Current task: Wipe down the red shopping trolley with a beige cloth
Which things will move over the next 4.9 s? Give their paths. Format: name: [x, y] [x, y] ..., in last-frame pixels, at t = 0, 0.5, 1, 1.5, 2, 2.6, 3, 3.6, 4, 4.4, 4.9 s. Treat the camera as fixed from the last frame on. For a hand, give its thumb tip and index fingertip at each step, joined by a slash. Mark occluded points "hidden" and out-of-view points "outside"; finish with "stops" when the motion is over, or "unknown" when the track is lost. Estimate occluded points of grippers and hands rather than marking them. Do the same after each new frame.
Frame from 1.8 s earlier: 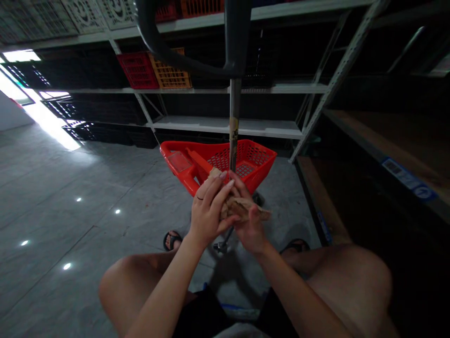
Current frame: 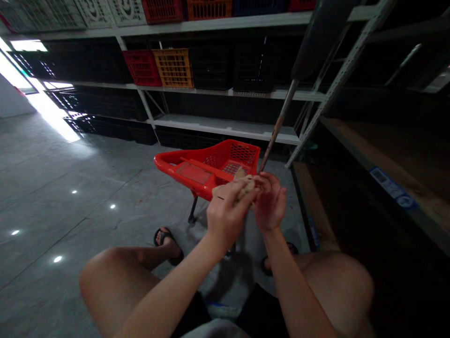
red shopping trolley: [218, 169] [212, 171] [209, 166] [222, 174] [237, 175] [249, 175] [250, 175] [244, 182] [235, 174] [240, 179] [238, 177]
beige cloth: [244, 186] [248, 189] [170, 167] [176, 173] [198, 184] [226, 200] [208, 198] [238, 189] [221, 187] [222, 177] [238, 197]
left hand: [247, 198]/[254, 188] [251, 216]/[262, 214] [173, 186]/[175, 172] [166, 181]/[175, 171] [191, 187]/[200, 178] [213, 192]/[225, 196] [240, 188]/[242, 179] [225, 195]/[229, 193] [270, 186]/[270, 187] [216, 183]/[217, 181] [229, 203]/[235, 197]
right hand: [283, 187]/[261, 174] [274, 191]/[266, 179] [194, 187]/[195, 174] [245, 186]/[241, 180] [255, 184]/[249, 179] [272, 188]/[261, 183] [291, 172]/[280, 163] [286, 190]/[275, 183] [291, 183]/[282, 179] [292, 176]/[281, 176] [258, 187]/[255, 191]

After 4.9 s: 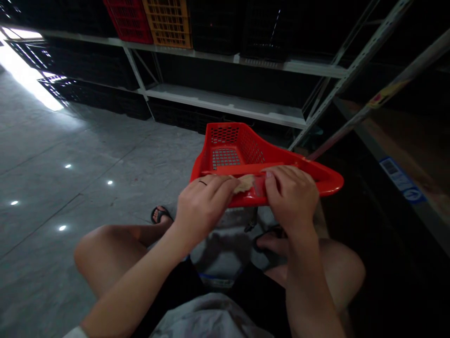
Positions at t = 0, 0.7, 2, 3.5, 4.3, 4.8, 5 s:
red shopping trolley: [243, 161] [245, 159] [226, 162] [219, 161] [219, 162] [218, 161] [222, 161]
beige cloth: [243, 185] [230, 175] [198, 163] [214, 176] [212, 183] [207, 198] [205, 170]
left hand: [232, 191]/[239, 185] [227, 178]/[234, 179] [201, 178]/[200, 171] [225, 181]/[218, 173] [217, 191]/[213, 183] [209, 193]/[206, 187] [211, 176]/[209, 172]
right hand: [266, 174]/[260, 178] [257, 182]/[246, 176] [269, 174]/[255, 181] [241, 182]/[229, 173] [241, 182]/[229, 170] [240, 183]/[229, 172] [241, 186]/[230, 173]

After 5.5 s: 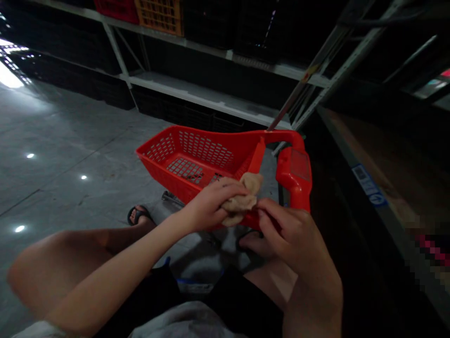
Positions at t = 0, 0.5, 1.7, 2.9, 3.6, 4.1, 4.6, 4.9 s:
red shopping trolley: [221, 169] [237, 183] [225, 164] [226, 162] [228, 164] [232, 168] [236, 166] [238, 170]
beige cloth: [243, 195] [270, 154] [258, 189] [213, 177] [196, 174] [210, 181] [240, 183] [226, 189]
left hand: [232, 203]/[249, 194] [271, 154]/[271, 157] [250, 200]/[262, 189] [205, 179]/[211, 174] [191, 176]/[196, 169] [201, 183]/[204, 176] [232, 184]/[232, 180] [216, 190]/[218, 184]
right hand: [261, 212]/[248, 211] [293, 206]/[283, 210] [278, 190]/[278, 195] [243, 172]/[247, 178] [253, 166]/[254, 171] [254, 170]/[255, 173] [260, 171]/[259, 174] [266, 173]/[261, 177]

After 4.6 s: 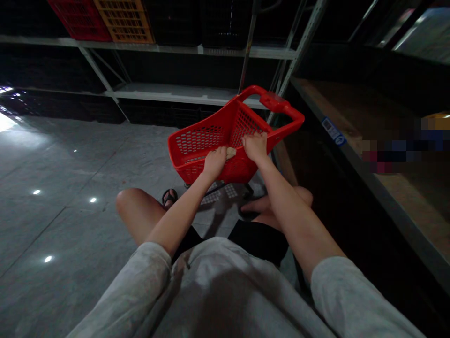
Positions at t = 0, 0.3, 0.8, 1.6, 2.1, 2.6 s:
red shopping trolley: [224, 141] [226, 143] [236, 143] [241, 138] [232, 145] [215, 142]
beige cloth: [230, 152] [220, 160] [218, 160] [215, 161] [258, 191] [216, 185]
left hand: [223, 154]/[223, 153] [211, 161]/[213, 157] [212, 171]/[210, 172] [209, 165]/[215, 158] [252, 191]/[256, 186] [210, 186]/[217, 179]
right hand: [242, 139]/[244, 143] [248, 139]/[246, 145] [214, 161]/[213, 166] [245, 154]/[247, 162] [253, 169]/[256, 174] [234, 159]/[235, 165]

